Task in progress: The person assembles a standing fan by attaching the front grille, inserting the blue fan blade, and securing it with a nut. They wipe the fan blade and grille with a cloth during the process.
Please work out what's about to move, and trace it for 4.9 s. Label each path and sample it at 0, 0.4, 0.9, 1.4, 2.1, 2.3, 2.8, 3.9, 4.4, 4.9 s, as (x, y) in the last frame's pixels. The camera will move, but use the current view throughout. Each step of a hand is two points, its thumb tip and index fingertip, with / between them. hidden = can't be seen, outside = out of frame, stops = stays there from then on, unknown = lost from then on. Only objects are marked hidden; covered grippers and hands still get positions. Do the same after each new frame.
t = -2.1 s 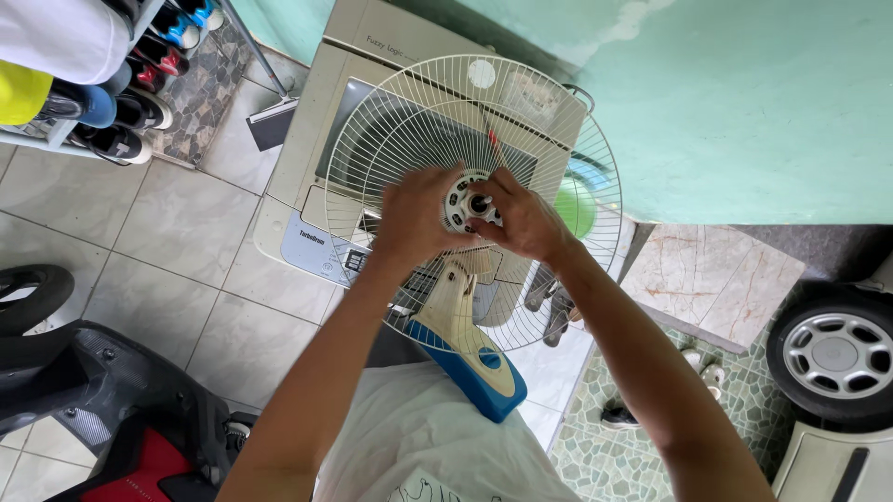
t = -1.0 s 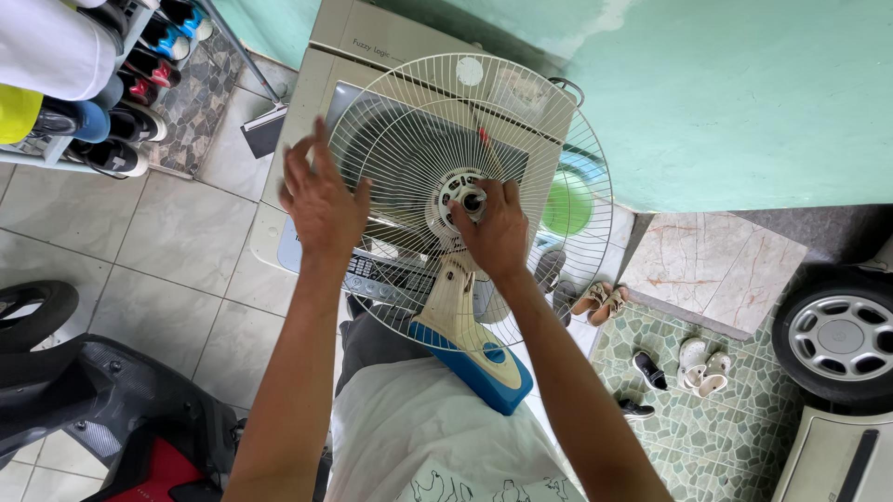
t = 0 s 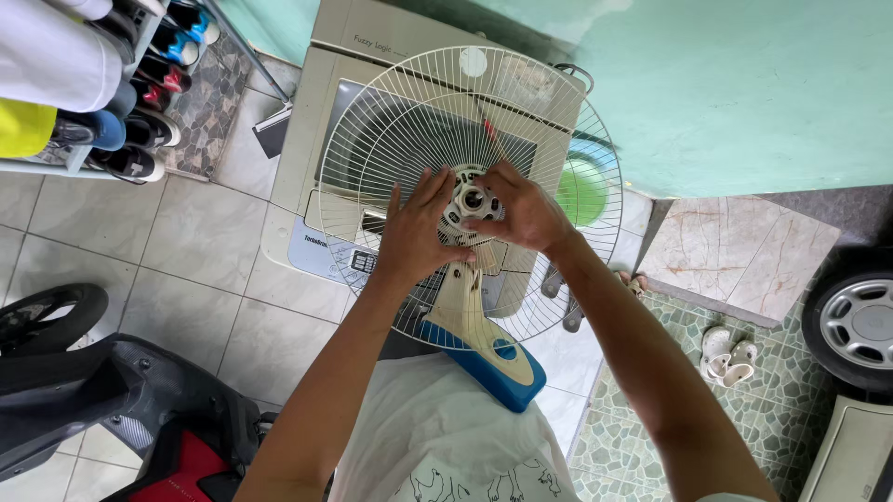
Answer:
cream and blue fan body with wire rear grille: (469, 230) (465, 229) (464, 226) (463, 230) (467, 228) (462, 228) (445, 233) (448, 191) (443, 187) (489, 193)
left hand: (472, 267)/(450, 175) (472, 270)/(448, 176) (470, 265)/(447, 174) (469, 269)/(448, 178) (468, 265)/(442, 173) (468, 252)/(442, 179) (440, 208)/(420, 188) (428, 146)/(426, 145) (411, 162)/(393, 135) (572, 385)/(595, 347)
right hand: (464, 229)/(474, 186) (462, 222)/(477, 191) (451, 227)/(482, 194) (446, 214)/(484, 200) (611, 252)/(623, 242) (533, 289)/(531, 271) (422, 283)/(459, 253) (433, 244)/(469, 193) (496, 248)/(493, 234) (590, 365)/(591, 343)

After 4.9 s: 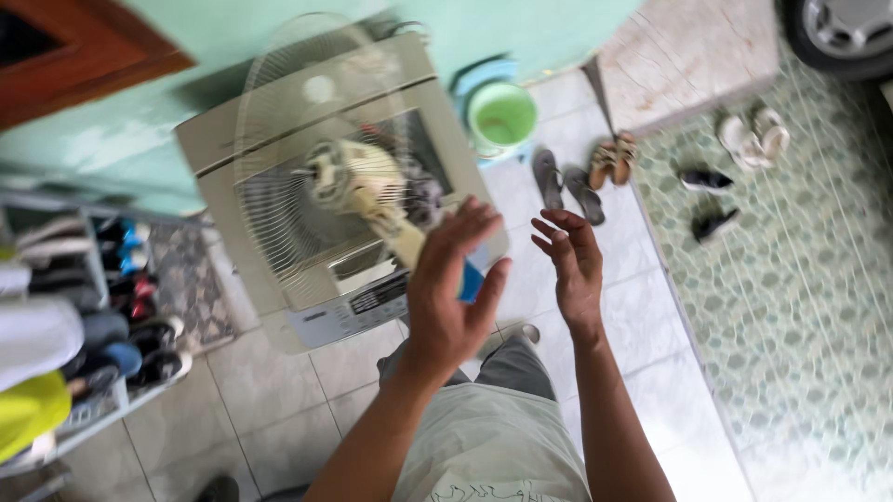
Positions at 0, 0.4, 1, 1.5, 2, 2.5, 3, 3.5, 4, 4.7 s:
left hand: (506, 263)/(494, 221) (757, 348)/(759, 307) outside outside outside outside outside outside outside outside
right hand: (560, 233)/(553, 216) (780, 362)/(764, 333) outside outside outside outside outside outside outside outside

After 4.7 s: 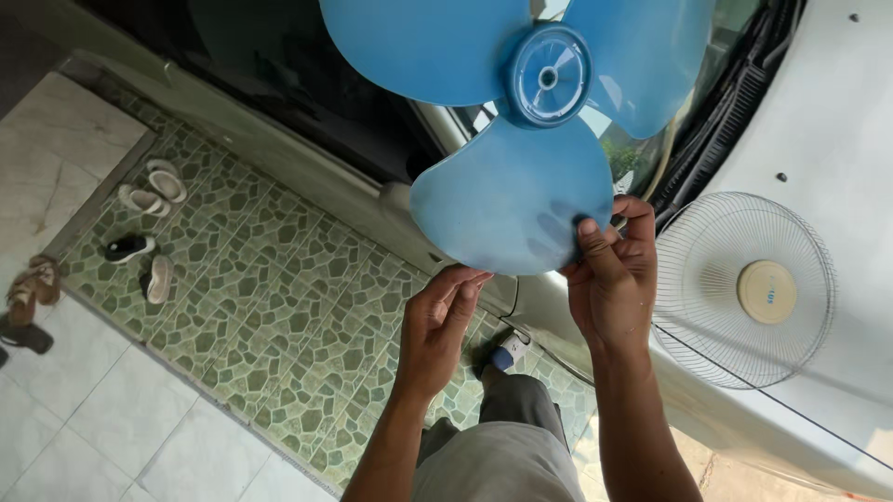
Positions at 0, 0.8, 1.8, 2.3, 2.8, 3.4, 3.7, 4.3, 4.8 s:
blue three-blade fan propeller: (548, 77) outside hidden hidden hidden hidden hidden hidden hidden
left hand: (472, 287)/(487, 272) outside outside unknown
right hand: (589, 226)/(607, 211) outside outside outside outside unknown

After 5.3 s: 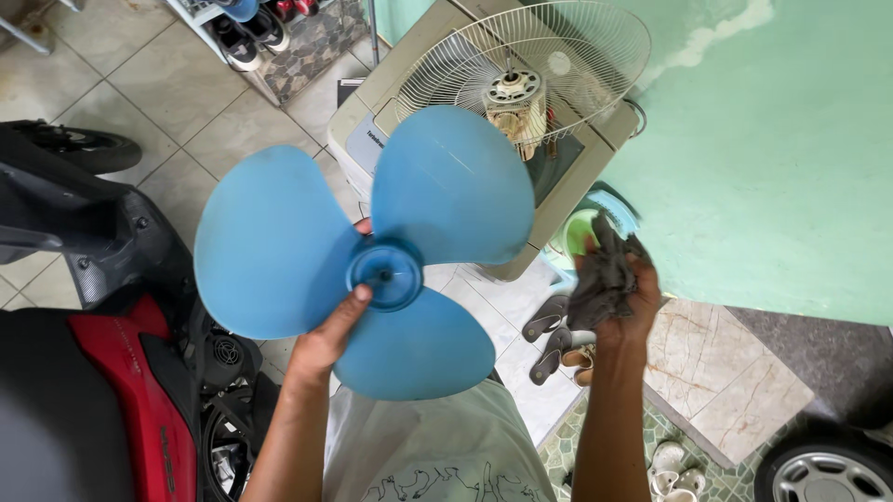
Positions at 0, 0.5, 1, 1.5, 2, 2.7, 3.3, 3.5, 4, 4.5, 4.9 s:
blue three-blade fan propeller: (384, 275) (453, 327) (408, 398) (352, 369) (365, 309) (377, 248) (368, 237) (311, 199) (247, 193) (344, 215) (369, 265)
gray cloth: (606, 276) (461, 297) (530, 261) (521, 266) (524, 232) (528, 352) (524, 287) (515, 294) (423, 398) (514, 365) (356, 280)
left hand: (371, 287)/(362, 228) (453, 352)/(441, 324) (405, 425)/(390, 353) (342, 391)/(317, 311) (331, 334)/(323, 265) (350, 269)/(337, 207) (351, 248)/(329, 191) (299, 218)/(279, 168) (239, 228)/(266, 188) (377, 221)/(323, 177) (424, 294)/(417, 275)
right hand: (641, 249)/(630, 227) (447, 297)/(446, 273) (533, 208)/(520, 199) (565, 232)/(533, 182) (559, 230)/(530, 202) (549, 250)/(518, 245) (522, 278)/(524, 245) (528, 289)/(515, 263) (476, 350)/(463, 320) (545, 344)/(532, 302) (366, 260)/(357, 221)

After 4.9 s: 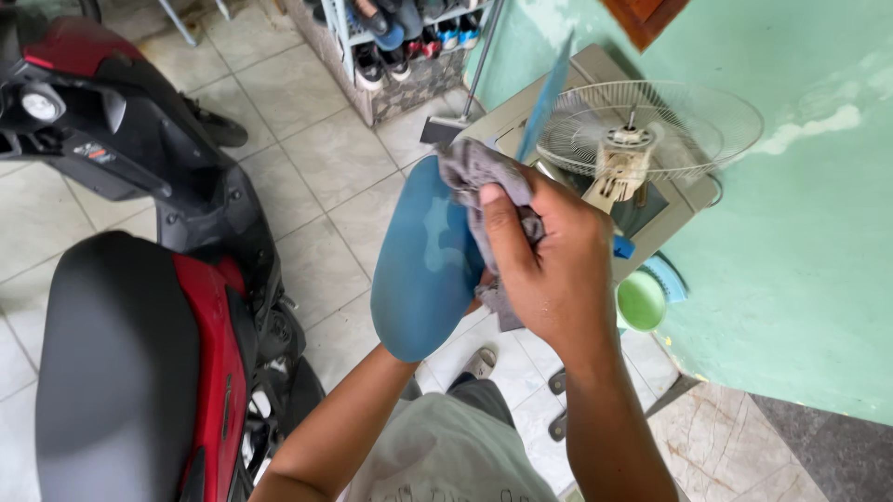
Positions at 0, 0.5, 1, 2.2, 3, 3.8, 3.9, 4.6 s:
blue three-blade fan propeller: (449, 237) (490, 228) (516, 187) (449, 223) (458, 220) (411, 207) (403, 201) (468, 158)
gray cloth: (488, 202) (533, 170) (457, 259) (571, 255) (568, 310) (655, 373) (676, 363) (630, 246)
left hand: (492, 272)/(487, 256) (483, 276)/(495, 193) (484, 268)/(482, 204) (460, 260)/(428, 165) (420, 245)/(464, 205) (419, 211)/(462, 188) (412, 206)/(452, 181) (445, 164)/(474, 169)
right hand: (491, 196)/(488, 168) (552, 150)/(545, 139) (442, 288)/(434, 251) (583, 257)/(586, 227) (614, 293)/(574, 286) (723, 406)/(697, 359) (734, 402)/(710, 355) (671, 277)/(681, 269)

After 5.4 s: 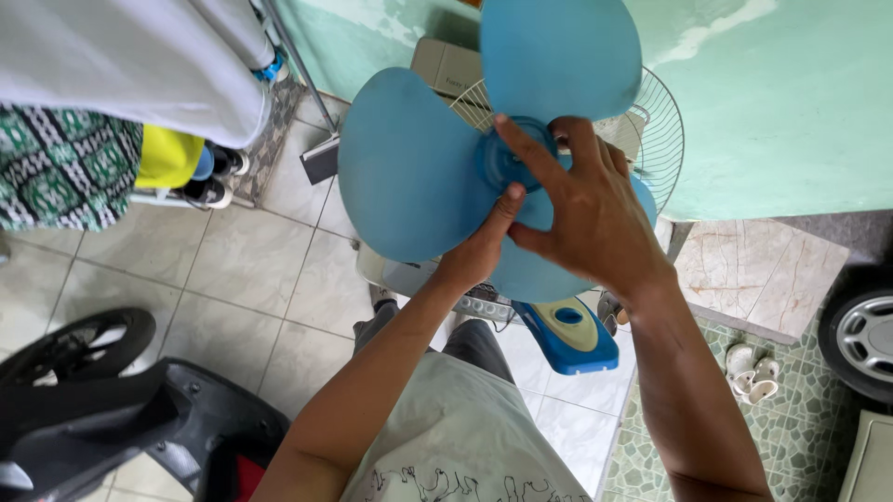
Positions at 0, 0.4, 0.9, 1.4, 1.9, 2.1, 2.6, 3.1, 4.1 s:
cream and blue fan body with wire rear grille: (565, 318) (565, 318) (538, 197) (573, 195) (603, 228) (606, 251) (565, 270) (540, 272) (541, 274)
blue three-blade fan propeller: (516, 156) (695, 132) (708, 236) (710, 269) (681, 295) (703, 317) (655, 326) (625, 312) (617, 310)
left hand: (514, 190)/(526, 174) (440, 148)/(406, 123) (426, 164)/(431, 167) (432, 163)/(434, 156) (500, 220)/(503, 173) (521, 258)/(522, 211) (548, 300)/(546, 254) (578, 348)/(578, 293) (588, 362)/(567, 277)
right hand: (515, 233)/(504, 130) (648, 148)/(707, 92) (713, 239)/(721, 226) (720, 268)/(714, 259) (679, 299)/(677, 277) (728, 351)/(689, 301) (664, 353)/(663, 307) (626, 337)/(636, 309) (615, 336)/(623, 321)

